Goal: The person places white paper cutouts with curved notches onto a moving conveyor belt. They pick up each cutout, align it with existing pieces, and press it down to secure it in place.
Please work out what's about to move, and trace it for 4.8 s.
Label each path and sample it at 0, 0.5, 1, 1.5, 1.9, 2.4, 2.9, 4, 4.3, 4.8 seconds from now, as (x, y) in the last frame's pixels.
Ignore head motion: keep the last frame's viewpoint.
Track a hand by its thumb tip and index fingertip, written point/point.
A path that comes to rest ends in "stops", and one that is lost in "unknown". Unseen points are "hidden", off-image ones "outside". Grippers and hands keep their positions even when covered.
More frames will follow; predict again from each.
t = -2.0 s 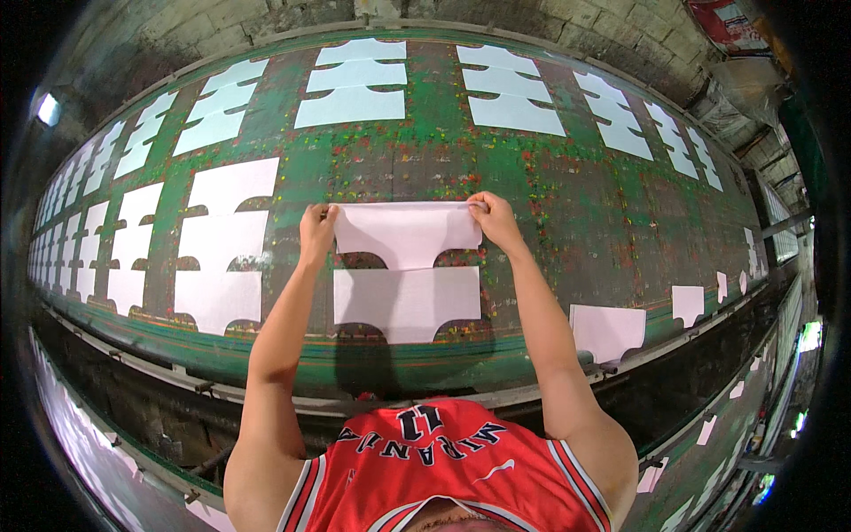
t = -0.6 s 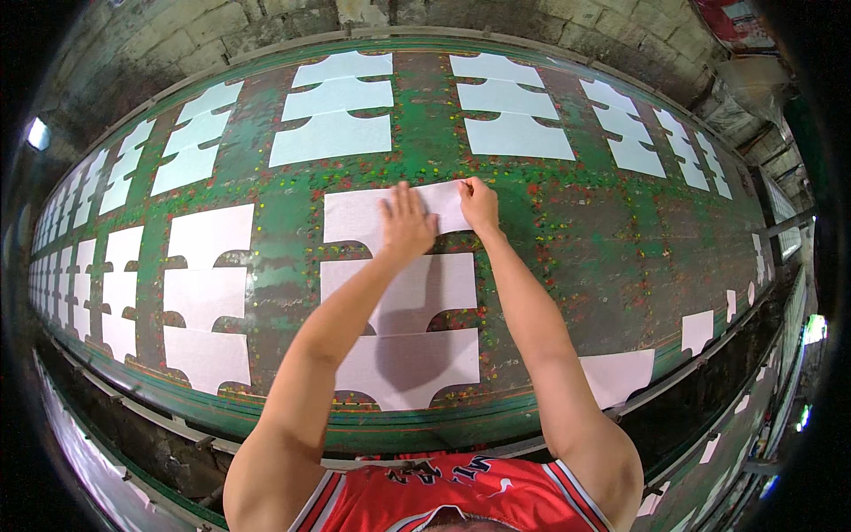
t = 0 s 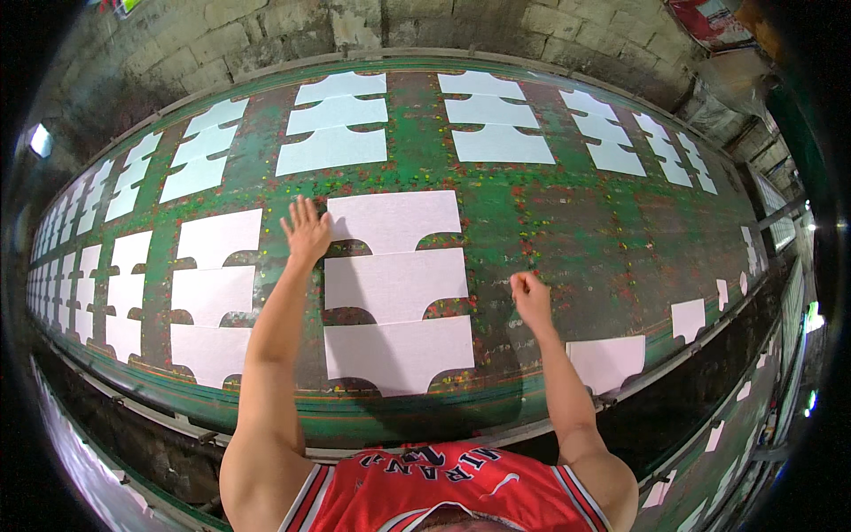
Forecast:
white notched cutout: (606, 360) (606, 360) (606, 360) (606, 360) (599, 361) (604, 395) (532, 400) (565, 403) (643, 409) (667, 367)
left hand: (328, 217)/(309, 201) (370, 372)/(364, 355) (407, 412)/(409, 401) (515, 382)/(515, 377) (562, 344)/(562, 334) (583, 403)/(581, 395) (486, 390)/(483, 382) (531, 379)/(533, 377) (627, 392)/(632, 392) (650, 358)/(644, 338)
right hand: (511, 278)/(512, 281) (449, 392)/(452, 389) (473, 424)/(473, 422) (609, 363)/(608, 361) (622, 337)/(624, 330) (626, 363)/(624, 359) (562, 373)/(564, 366) (597, 417)/(594, 414) (646, 394)/(656, 376) (666, 347)/(670, 337)

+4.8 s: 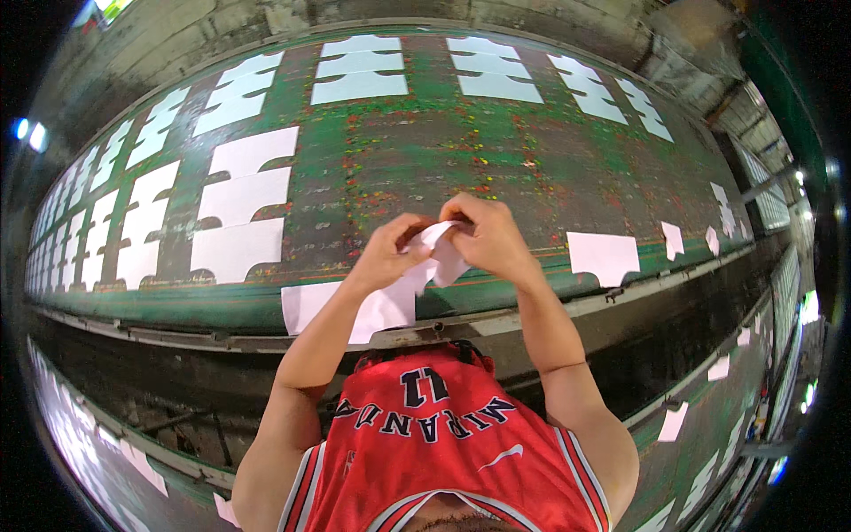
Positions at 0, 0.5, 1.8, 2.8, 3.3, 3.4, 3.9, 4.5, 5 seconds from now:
white notched cutout: (436, 253) (421, 244) (447, 207) (425, 237) stops
left hand: (429, 248)/(428, 226) (396, 244)/(394, 239) (373, 229)/(377, 224) (362, 219)/(354, 202) (362, 218)/(354, 201) (362, 218)/(354, 201) (397, 234)/(386, 212) (415, 227)/(396, 205) (379, 225)/(371, 205)
right hand: (445, 231)/(446, 217) (441, 202)/(446, 190) (509, 180)/(512, 181) (483, 214)/(485, 213) (482, 212)/(486, 214) (482, 212)/(486, 214) (479, 212)/(485, 214) (497, 206)/(495, 205) (507, 215)/(507, 213)

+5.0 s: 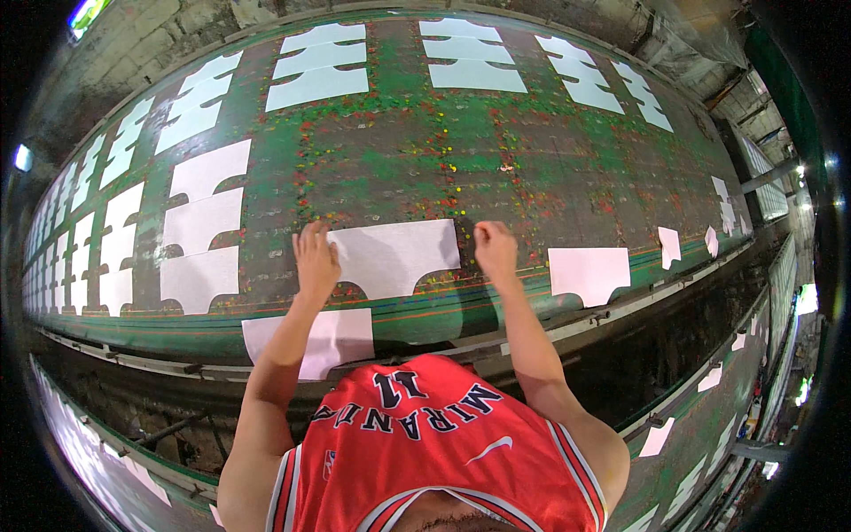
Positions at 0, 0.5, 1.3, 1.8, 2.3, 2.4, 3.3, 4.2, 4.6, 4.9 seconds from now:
white notched cutout: (312, 340) (312, 340) (312, 340) (312, 340) (365, 331) (376, 332) (389, 309) (386, 256) (381, 201) (380, 195)
left hand: (336, 247)/(326, 227) (414, 259)/(398, 229) (388, 262)/(374, 235) (306, 318)/(309, 314) (347, 327)/(340, 313) (352, 332)/(346, 313) (332, 299)/(330, 294) (309, 240)/(309, 239) (318, 185)/(312, 173) (319, 178)/(313, 168)
right hand: (479, 231)/(479, 228) (455, 277)/(453, 267) (468, 262)/(467, 257) (388, 299)/(387, 289) (385, 319)/(385, 314) (405, 315)/(405, 311) (424, 282)/(421, 271) (450, 225)/(452, 223) (438, 174)/(438, 170) (436, 169)/(438, 166)

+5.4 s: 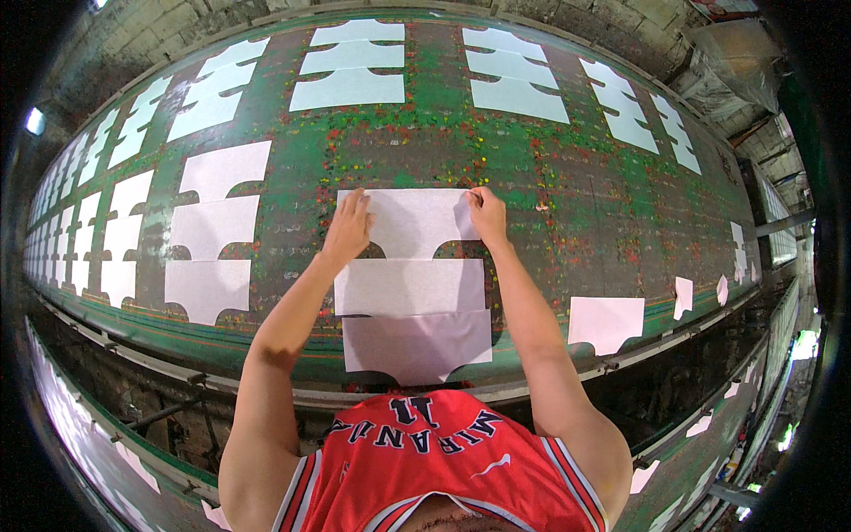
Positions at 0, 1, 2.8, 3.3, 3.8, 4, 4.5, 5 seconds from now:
white notched cutout: (418, 344) (418, 344) (395, 360) (381, 383) (402, 249) (403, 205) (407, 159) (412, 157)
left hand: (367, 215)/(360, 194) (398, 240)/(385, 212) (412, 359)/(404, 342) (374, 366)/(377, 358) (321, 221)/(326, 211) (331, 177)/(334, 161) (342, 139)/(338, 129) (384, 158)/(369, 140)
right hand: (468, 194)/(471, 193) (490, 272)/(493, 270) (425, 351)/(409, 343) (402, 361)/(394, 347) (471, 228)/(473, 223) (464, 186)/(467, 183) (468, 144)/(471, 142) (465, 141)/(471, 145)

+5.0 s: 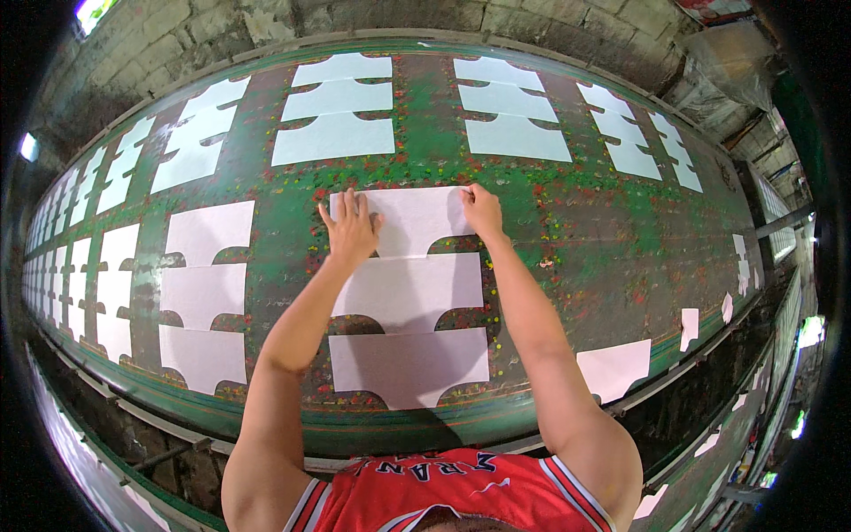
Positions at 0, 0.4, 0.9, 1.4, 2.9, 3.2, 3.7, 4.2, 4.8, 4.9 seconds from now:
small stack of white cutouts: (614, 367) (614, 367) (614, 367) (614, 367) (625, 377) (630, 415) (567, 427) (580, 423) stops
white notched cutout: hidden hidden hidden hidden hidden (604, 359) (604, 359) (599, 366) (611, 378) (609, 378)
left hand: (375, 216)/(359, 196) (476, 227)/(464, 198) (348, 225)/(325, 206) (365, 370)/(356, 351) (587, 371)/(587, 366) (589, 417)/(588, 411) (487, 398)/(486, 388) (560, 354)/(561, 349) (588, 388)/(587, 385) (586, 385)/(586, 379)
right hand: (462, 192)/(469, 196) (463, 183)/(467, 184) (504, 299)/(507, 299) (454, 405)/(447, 396) (632, 348)/(632, 337) (627, 382)/(623, 372) (601, 372)/(601, 366) (630, 348)/(630, 345) stops

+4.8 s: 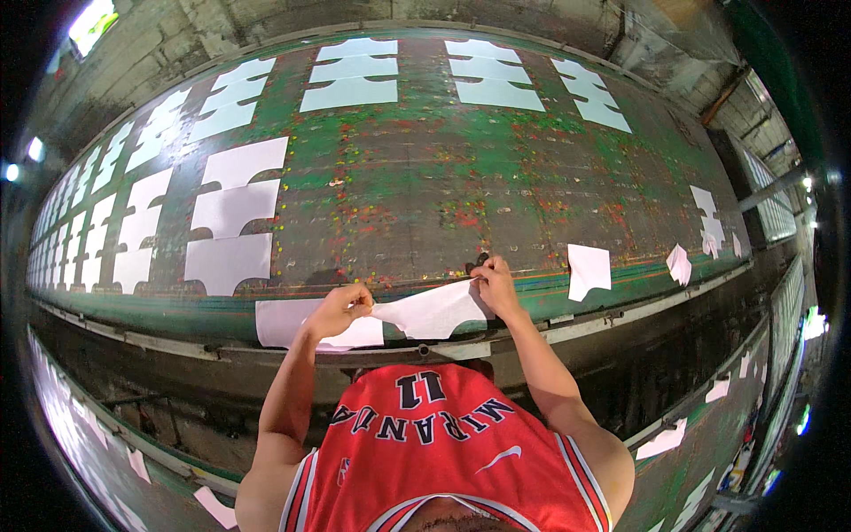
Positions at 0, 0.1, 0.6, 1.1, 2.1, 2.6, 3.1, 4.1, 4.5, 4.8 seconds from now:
white notched cutout: (428, 310) (424, 310) (410, 247) (416, 219) (413, 255) (415, 250) stops
left hand: (369, 306)/(367, 301) (365, 300)/(366, 293) (333, 247)/(334, 241) (324, 210)/(324, 207) (348, 232)/(345, 225) (350, 227)/(346, 221) (365, 234)/(358, 226) (485, 248)/(472, 221) (361, 297)/(360, 285) (363, 310)/(367, 299)
right hand: (476, 282)/(474, 273) (477, 281)/(476, 275) (488, 218)/(491, 214) (500, 191)/(498, 187) (472, 225)/(476, 224) (470, 220)/(474, 220) (470, 220)/(474, 219) (500, 213)/(502, 215) (464, 254)/(465, 252) (389, 294)/(388, 277)

